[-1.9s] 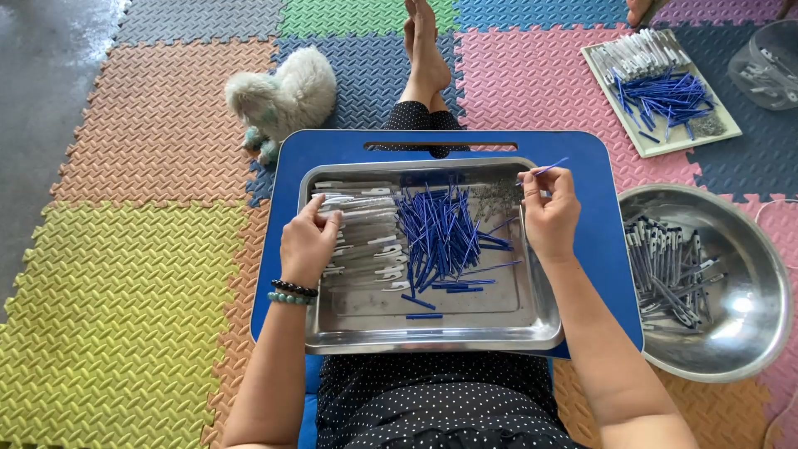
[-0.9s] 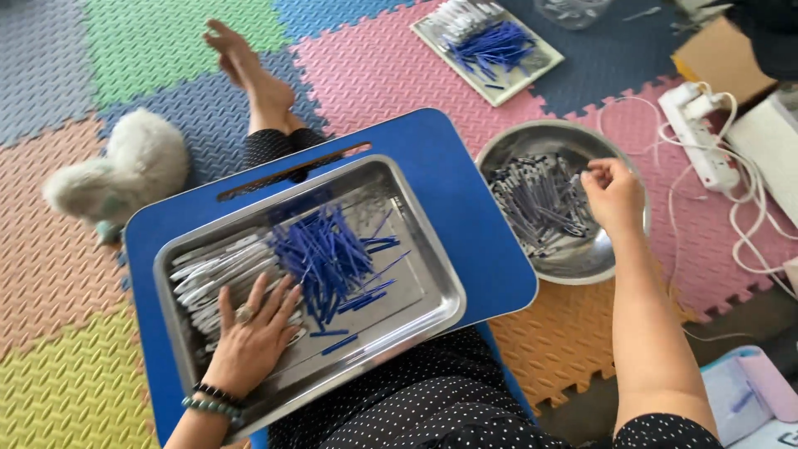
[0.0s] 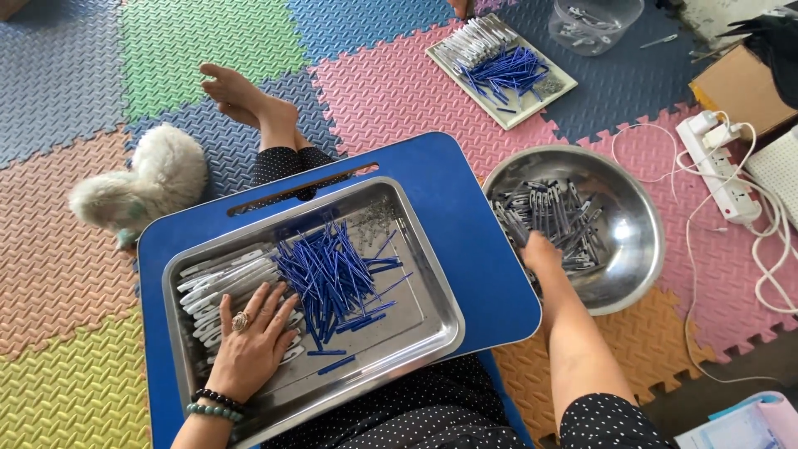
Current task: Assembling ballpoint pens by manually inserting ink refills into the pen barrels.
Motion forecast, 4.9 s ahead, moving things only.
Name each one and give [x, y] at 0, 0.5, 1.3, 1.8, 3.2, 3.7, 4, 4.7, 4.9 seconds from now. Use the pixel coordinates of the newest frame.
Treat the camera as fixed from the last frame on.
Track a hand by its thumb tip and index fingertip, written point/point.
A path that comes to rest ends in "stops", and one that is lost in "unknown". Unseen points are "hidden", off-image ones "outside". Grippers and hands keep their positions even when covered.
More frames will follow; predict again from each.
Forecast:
bunch of clear pens with white clips: [515, 228] [543, 205] [335, 349] [341, 355] stops
blue ink refill: hidden hidden hidden hidden [351, 245] [345, 259] [342, 261] [344, 262] [339, 268]
clear pen barrel with white clip: hidden hidden hidden hidden [301, 318] [300, 314] [304, 311] [314, 306] [316, 310]
left hand: [297, 331]/[295, 295] [292, 331]/[290, 297] [320, 291]/[316, 298] [318, 356]/[308, 348] [307, 303]/[302, 280] [300, 308]/[299, 284] [303, 309]/[305, 289] [308, 309]/[310, 289] [311, 311]/[312, 290]
right hand: [520, 249]/[531, 244] [544, 232]/[561, 220] [390, 334]/[359, 307] [365, 268]/[359, 261] [346, 239]/[342, 263] [321, 276]/[326, 274] [320, 282]/[326, 274] [321, 283]/[326, 275] [314, 294]/[319, 285]

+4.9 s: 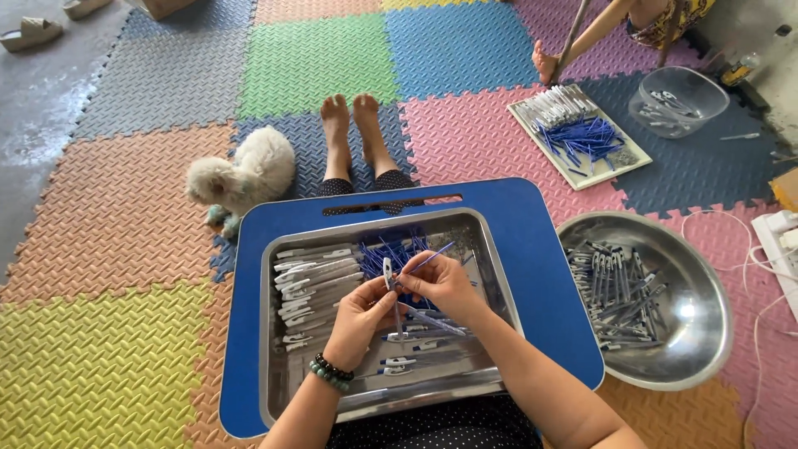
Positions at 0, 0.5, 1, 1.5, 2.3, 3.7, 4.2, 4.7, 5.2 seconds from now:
blue ink refill: [426, 261] [431, 259] [422, 264] [421, 266] [428, 257] [399, 243] [432, 226] [471, 217] [465, 220]
clear pen barrel with white clip: [394, 296] [390, 289] [393, 290] [391, 290] [392, 292] [396, 304] [394, 307] [321, 300] hidden
left hand: [391, 294]/[392, 278] [390, 292]/[388, 269] [394, 292]/[388, 272] [394, 291]/[385, 271] [394, 294]/[390, 274] [400, 305]/[391, 267] [399, 310]/[391, 271] [316, 303]/[331, 296] [393, 292]/[397, 296]
right hand: [401, 278]/[406, 272] [402, 270]/[406, 265] [393, 277]/[398, 271] [393, 278]/[398, 272] [400, 248]/[411, 211] [392, 256]/[393, 256] [428, 215]/[428, 221] [463, 218]/[463, 221] [457, 225]/[458, 228]

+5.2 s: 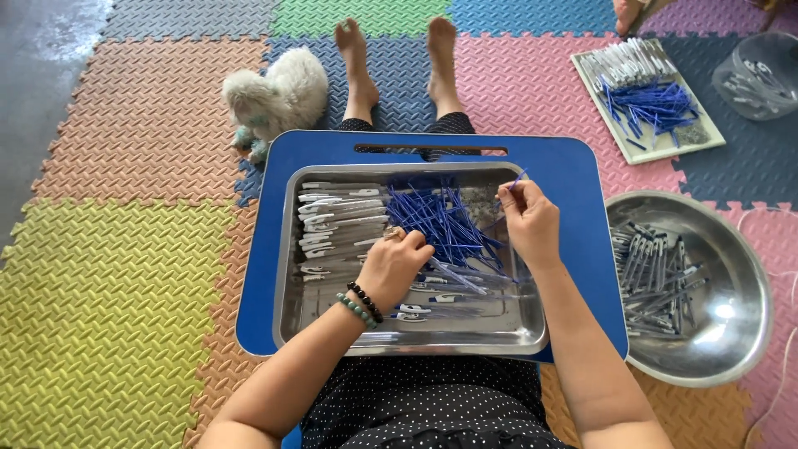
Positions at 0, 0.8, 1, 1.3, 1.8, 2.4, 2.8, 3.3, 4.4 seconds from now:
blue ink refill: [512, 186] [510, 188] [509, 187] [509, 178] [459, 196] [461, 202] [437, 221] [441, 230] [467, 225]
clear pen barrel with white clip: [453, 276] [429, 255] [414, 250] [409, 250] [412, 253] [406, 250] [409, 246] [412, 248] [416, 256]
left hand: [421, 250]/[425, 254] [413, 233]/[417, 220] [394, 220]/[403, 206] [403, 232]/[399, 208] [404, 232]/[405, 213] [405, 236]/[401, 210] [410, 244]/[401, 209] [415, 244]/[403, 213] [421, 252]/[417, 222]
right hand: [503, 190]/[503, 193] [504, 187]/[502, 193] [505, 186]/[501, 192] [504, 179]/[497, 181] [441, 207]/[442, 205] [437, 211]/[441, 206] [414, 234]/[419, 228] [409, 237]/[416, 232] [436, 216]/[432, 220]

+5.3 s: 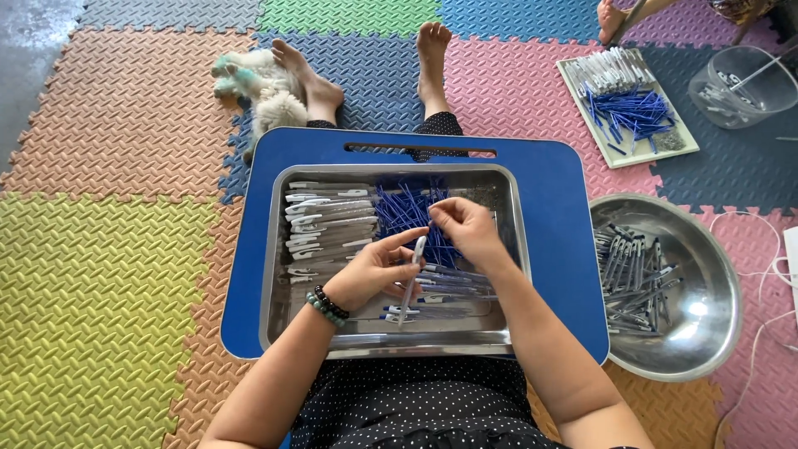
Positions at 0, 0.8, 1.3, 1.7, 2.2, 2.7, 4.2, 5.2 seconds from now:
blue ink refill: [433, 210] [435, 214] [471, 195] [506, 183] [516, 178] [513, 180] [505, 179] [445, 220]
clear pen barrel with white clip: [411, 277] [394, 265] [373, 239] [338, 242] hidden hidden hidden hidden
clear pen barrel with white clip: hidden hidden hidden hidden hidden [444, 282] [414, 258] [410, 246]
left hand: [418, 269]/[424, 229] [398, 244]/[407, 235] [373, 225]/[363, 195] [340, 244]/[351, 237] [400, 298]/[402, 280] [417, 285]/[418, 273] [415, 243]/[409, 216] [411, 241]/[413, 216]
right hand: [432, 209]/[435, 209] [450, 198]/[441, 203] [469, 193]/[464, 196] [496, 186]/[495, 189] [509, 182]/[503, 184] [508, 182]/[501, 186] [493, 188]/[492, 187] [419, 233]/[426, 227]

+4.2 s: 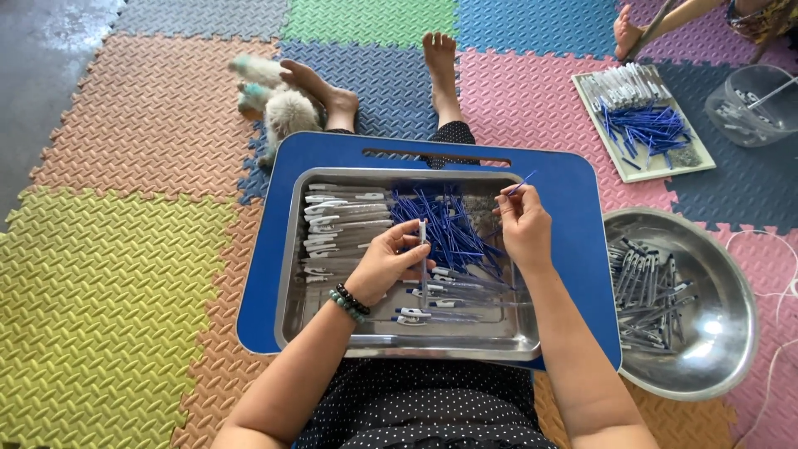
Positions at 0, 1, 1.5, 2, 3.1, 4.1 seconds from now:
blue ink refill: [516, 187] [456, 225] [457, 231] [457, 235] [470, 239] [473, 238]
clear pen barrel with white clip: [424, 262] [421, 251] [420, 251] [423, 253] [432, 280] [424, 281]
left hand: [426, 247]/[421, 221] [421, 245]/[424, 221] [423, 245]/[422, 223] [426, 246]/[420, 229] [440, 275]/[439, 259] [431, 273]/[433, 235]
right hand: [504, 196]/[503, 195] [431, 237]/[437, 231] [425, 240]/[434, 235] [424, 238]/[436, 235] [444, 227]/[445, 238] [459, 220]/[452, 217]

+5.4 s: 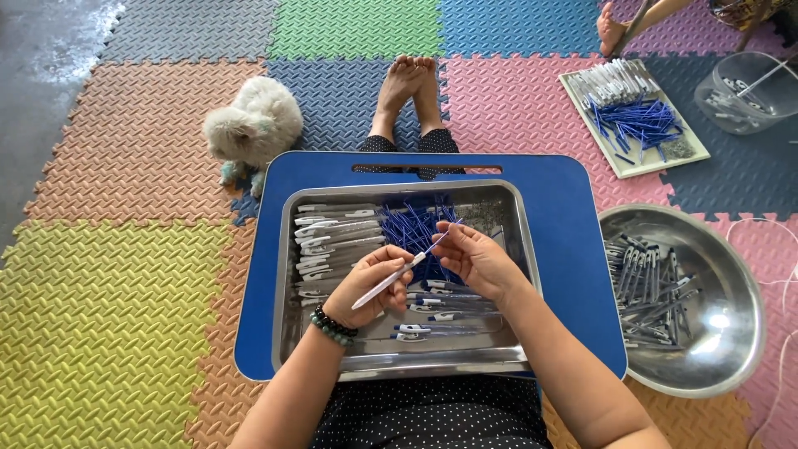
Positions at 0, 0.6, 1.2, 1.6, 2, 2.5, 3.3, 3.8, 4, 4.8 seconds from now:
blue ink refill: [443, 237] [444, 235] [509, 204] [508, 205] [508, 204] [502, 207] [452, 230] [450, 231] [448, 231] [454, 240]
clear pen barrel with white clip: [388, 282] [388, 275] [341, 264] hidden hidden hidden hidden hidden hidden hidden
left hand: [398, 258]/[407, 256] [396, 254]/[406, 254] [348, 269]/[356, 262] [390, 262]/[385, 233] [421, 287]/[424, 287] [429, 284]/[425, 275] [389, 241]/[397, 229] [406, 259]/[414, 241] [406, 263]/[412, 241] [410, 265]/[411, 241]
right hand: [454, 226]/[442, 224] [445, 234]/[439, 234] [496, 208]/[496, 207] [498, 209]/[494, 209] [495, 210]/[493, 209] [486, 215]/[487, 214] [427, 242]/[436, 234] [423, 250]/[428, 243] stops

